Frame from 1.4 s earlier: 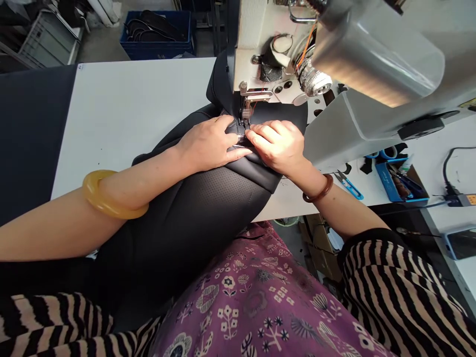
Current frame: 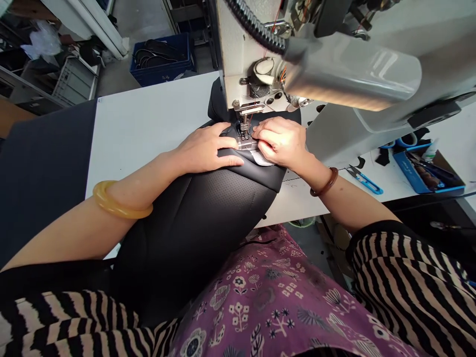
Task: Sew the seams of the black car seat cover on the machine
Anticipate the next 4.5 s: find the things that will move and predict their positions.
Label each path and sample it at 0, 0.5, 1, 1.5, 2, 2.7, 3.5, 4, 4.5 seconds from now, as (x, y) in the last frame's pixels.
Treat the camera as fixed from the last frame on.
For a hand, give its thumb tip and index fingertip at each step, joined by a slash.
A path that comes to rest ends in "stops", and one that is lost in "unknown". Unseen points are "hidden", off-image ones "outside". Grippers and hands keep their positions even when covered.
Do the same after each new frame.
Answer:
black leather car seat cover: (208, 206) (207, 207) (207, 208) (207, 209) (206, 211) (207, 216) (212, 125) (231, 146) (254, 164)
left hand: (240, 161)/(236, 150) (238, 174)/(234, 154) (238, 171)/(234, 153) (237, 171)/(232, 155) (237, 170)/(233, 153) (238, 197)/(250, 171) (199, 134)/(208, 114) (202, 136)/(192, 143) (226, 133)/(227, 145)
right hand: (257, 138)/(251, 138) (257, 139)/(251, 139) (257, 139)/(250, 137) (260, 141)/(249, 139) (260, 140)/(249, 138) (262, 138)/(247, 136) (230, 182)/(245, 177) (221, 162)/(236, 155) (244, 169)/(259, 168)

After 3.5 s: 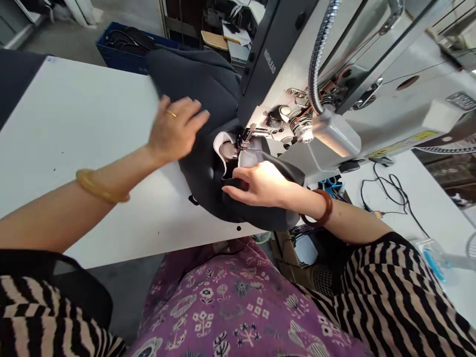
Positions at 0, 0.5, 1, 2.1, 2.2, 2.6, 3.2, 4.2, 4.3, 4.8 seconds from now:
black leather car seat cover: (219, 134) (230, 156) (246, 176) (235, 172) (234, 172) (238, 173) (248, 173) (250, 173) stops
left hand: (205, 138)/(214, 123) (208, 140)/(192, 144) (231, 144)/(225, 154) (211, 170)/(234, 157) (212, 169)/(234, 157) (216, 168)/(233, 158) (228, 172)/(238, 155) stops
right hand: (227, 188)/(238, 186) (220, 169)/(231, 165) (238, 179)/(248, 180) (242, 167)/(243, 166) (242, 168)/(243, 166) (250, 156)/(250, 151) (248, 152)/(247, 141) (247, 149)/(247, 140) stops

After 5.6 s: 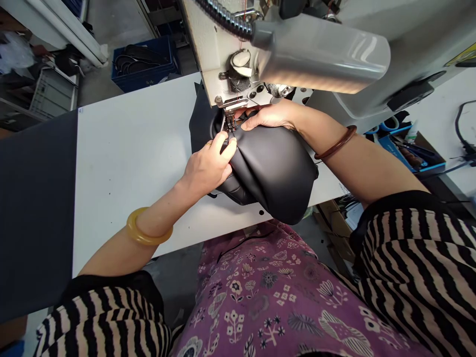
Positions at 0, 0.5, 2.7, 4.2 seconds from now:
black leather car seat cover: (253, 159) (251, 158) (247, 159) (236, 150)
blue thread snips: hidden hidden (356, 164) (328, 175)
left hand: (222, 163)/(233, 140) (223, 159)/(231, 138) (252, 150)/(257, 140) (266, 133)/(277, 124)
right hand: (237, 130)/(237, 122) (238, 128)/(237, 121) (365, 166)/(357, 165) (327, 172)/(338, 175)

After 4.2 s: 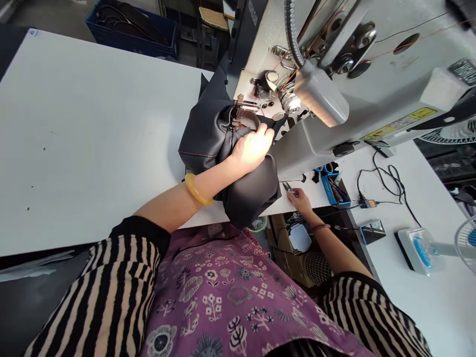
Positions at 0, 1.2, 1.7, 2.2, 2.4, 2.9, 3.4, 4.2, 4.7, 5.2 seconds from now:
black leather car seat cover: (229, 147) (216, 159) (221, 158) (225, 165) (239, 175) (242, 176) (246, 172) (246, 165) (249, 161) (231, 163)
left hand: (260, 141)/(268, 137) (180, 200)/(176, 207) (204, 165)/(213, 165) (220, 150)/(226, 153) (220, 150)/(227, 153) (223, 152)/(229, 157) (223, 148)/(229, 155) (224, 148)/(229, 153) (219, 149)/(232, 146) (202, 174)/(208, 160)

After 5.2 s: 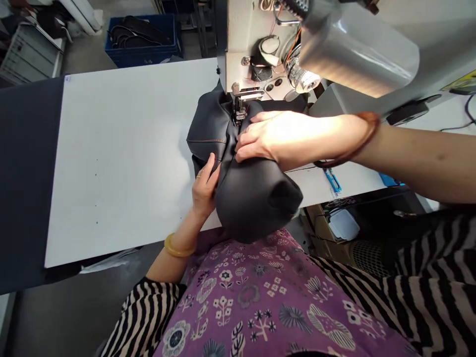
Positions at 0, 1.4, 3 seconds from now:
black leather car seat cover: (244, 164) (247, 158) (247, 150)
left hand: (216, 179)/(220, 163) (226, 171)/(244, 151) (199, 169)/(201, 151)
right hand: (264, 159)/(246, 162) (266, 146)/(261, 152) (298, 140)/(253, 145)

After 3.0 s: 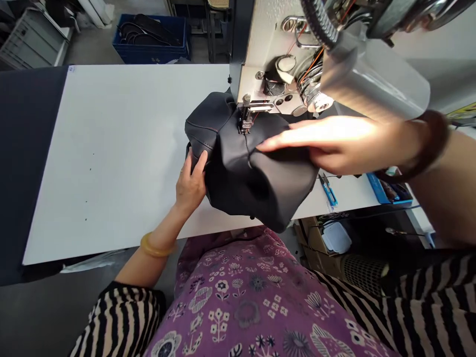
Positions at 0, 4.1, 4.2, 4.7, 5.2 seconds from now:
blue thread snips: (328, 190) hidden (332, 175) (335, 187) (338, 198)
left hand: (199, 174)/(203, 155) (210, 96)/(214, 103) (183, 135)/(194, 143) (253, 205)/(265, 189) (303, 191)/(283, 183)
right hand: (301, 154)/(256, 155) (293, 135)/(305, 145) (321, 173)/(330, 183) (309, 179)/(308, 172) (256, 187)/(259, 185)

